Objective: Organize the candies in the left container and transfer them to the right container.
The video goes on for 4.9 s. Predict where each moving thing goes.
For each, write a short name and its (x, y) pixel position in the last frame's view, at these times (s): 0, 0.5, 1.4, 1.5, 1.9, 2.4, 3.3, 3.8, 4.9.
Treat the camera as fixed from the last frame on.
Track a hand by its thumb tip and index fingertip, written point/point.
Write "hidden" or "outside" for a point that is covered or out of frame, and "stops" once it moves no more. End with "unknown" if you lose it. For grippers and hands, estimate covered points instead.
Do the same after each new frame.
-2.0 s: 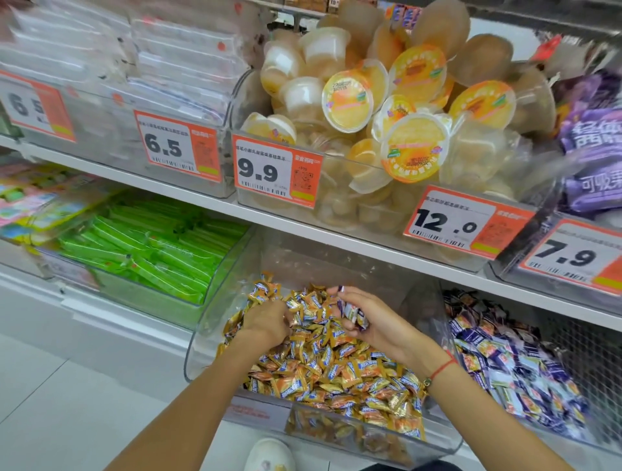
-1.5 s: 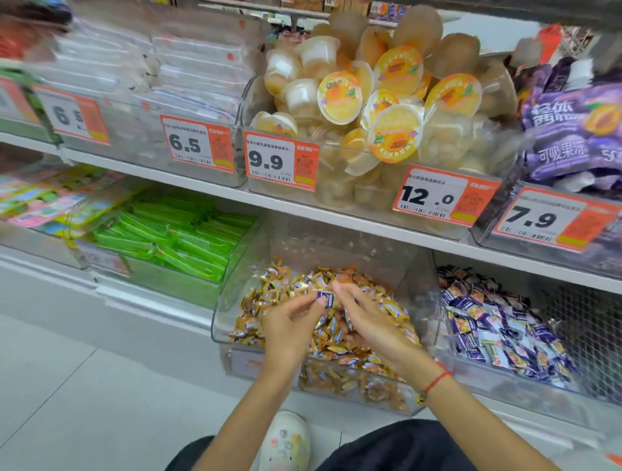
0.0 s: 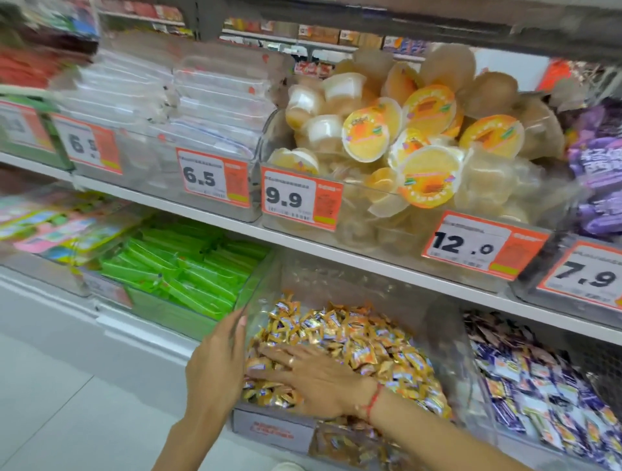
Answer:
purple-and-white wrapped candy: hidden hidden (278, 307) (278, 307) (278, 307) (329, 343) (378, 340) (412, 389) hidden
purple-and-white wrapped candy: hidden hidden hidden hidden hidden hidden (317, 323) (384, 363) hidden
left hand: (243, 320)/(250, 306) (244, 320)/(251, 308) (244, 319)/(250, 306) (243, 319)/(250, 307) (245, 319)/(252, 305) (245, 315)/(244, 293) (332, 325)/(324, 319) (388, 383)/(371, 336) (242, 309)/(249, 304)
right hand: (276, 404)/(250, 368) (327, 321)/(315, 307) (300, 353)/(291, 339) (311, 365)/(306, 355) (278, 315)/(279, 298) (321, 334)/(333, 352) (361, 317)/(355, 321) (402, 346)/(390, 351) (362, 337)/(370, 342)

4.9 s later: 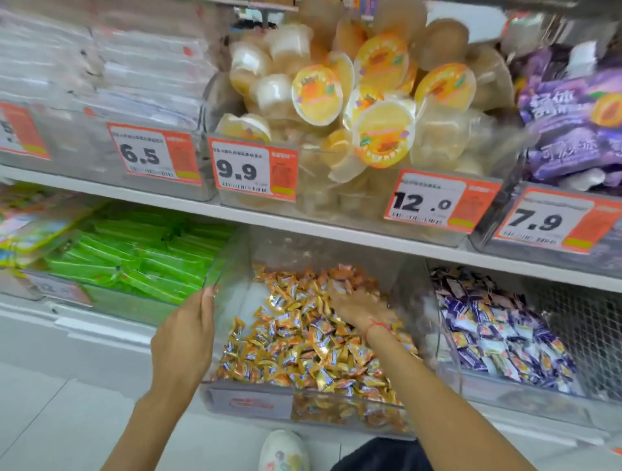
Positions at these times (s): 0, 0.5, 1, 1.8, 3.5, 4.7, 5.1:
purple-and-white wrapped candy: hidden (270, 363) (279, 351) (291, 336) (409, 307) hidden hidden
purple-and-white wrapped candy: hidden hidden hidden hidden hidden (305, 320) (296, 310)
left hand: (207, 292)/(217, 286) (205, 293)/(218, 288) (206, 291)/(219, 288) (209, 291)/(213, 285) (346, 324)/(354, 301) (313, 320)/(316, 320) (294, 305)/(300, 295)
right hand: (337, 305)/(346, 309) (269, 344)/(258, 322) (272, 335)/(255, 312) (281, 346)/(280, 335) (411, 304)/(405, 308) (383, 328)/(376, 322) (378, 306)/(375, 319)

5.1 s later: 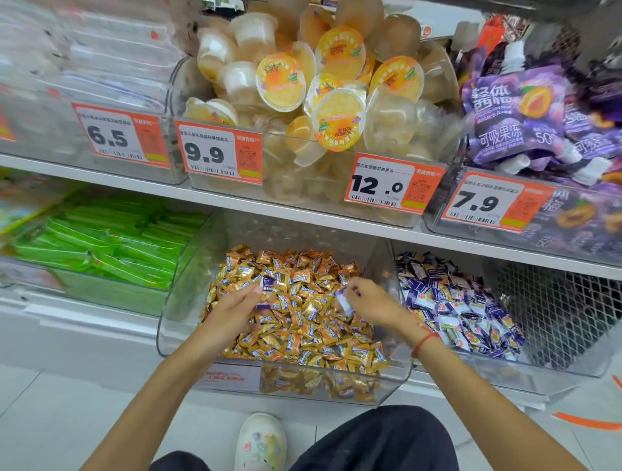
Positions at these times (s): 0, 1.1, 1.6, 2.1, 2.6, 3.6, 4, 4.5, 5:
purple-and-white wrapped candy: hidden (394, 283) (398, 279) (392, 282) (390, 281) (388, 283) (390, 282) (388, 283) (398, 298)
left hand: (263, 284)/(270, 276) (334, 328)/(347, 313) (281, 304)/(287, 271) (315, 277)/(299, 256) (274, 321)/(286, 300) (256, 292)/(271, 278) (314, 300)/(302, 277) (279, 328)/(263, 292) (200, 311)/(216, 303)
right hand: (345, 287)/(342, 299) (388, 280)/(383, 266) (390, 280)/(385, 267) (385, 286)/(385, 269) (384, 287)/(382, 271) (383, 293)/(381, 273) (384, 291)/(382, 271) (382, 292)/(381, 273) (384, 298)/(380, 286)

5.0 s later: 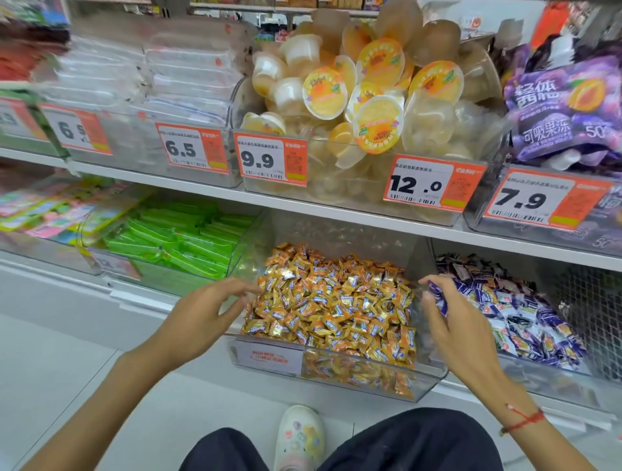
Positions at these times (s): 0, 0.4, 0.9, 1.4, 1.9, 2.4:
clear plastic bin of gold-wrapped candies: (330, 309) (330, 307) (335, 279) stops
purple-and-white wrapped candy: (437, 295) (399, 357) (395, 302) (385, 314) (479, 330) hidden
left hand: (251, 298)/(265, 292) (280, 345)/(285, 334) (295, 292)/(297, 287) (284, 300)/(290, 292) (293, 323)/(298, 297) (323, 323)/(322, 308)
right hand: (423, 294)/(419, 283) (376, 364)/(382, 345) (377, 306)/(381, 296) (371, 313)/(377, 310) (456, 313)/(452, 315) (451, 294)/(462, 273)

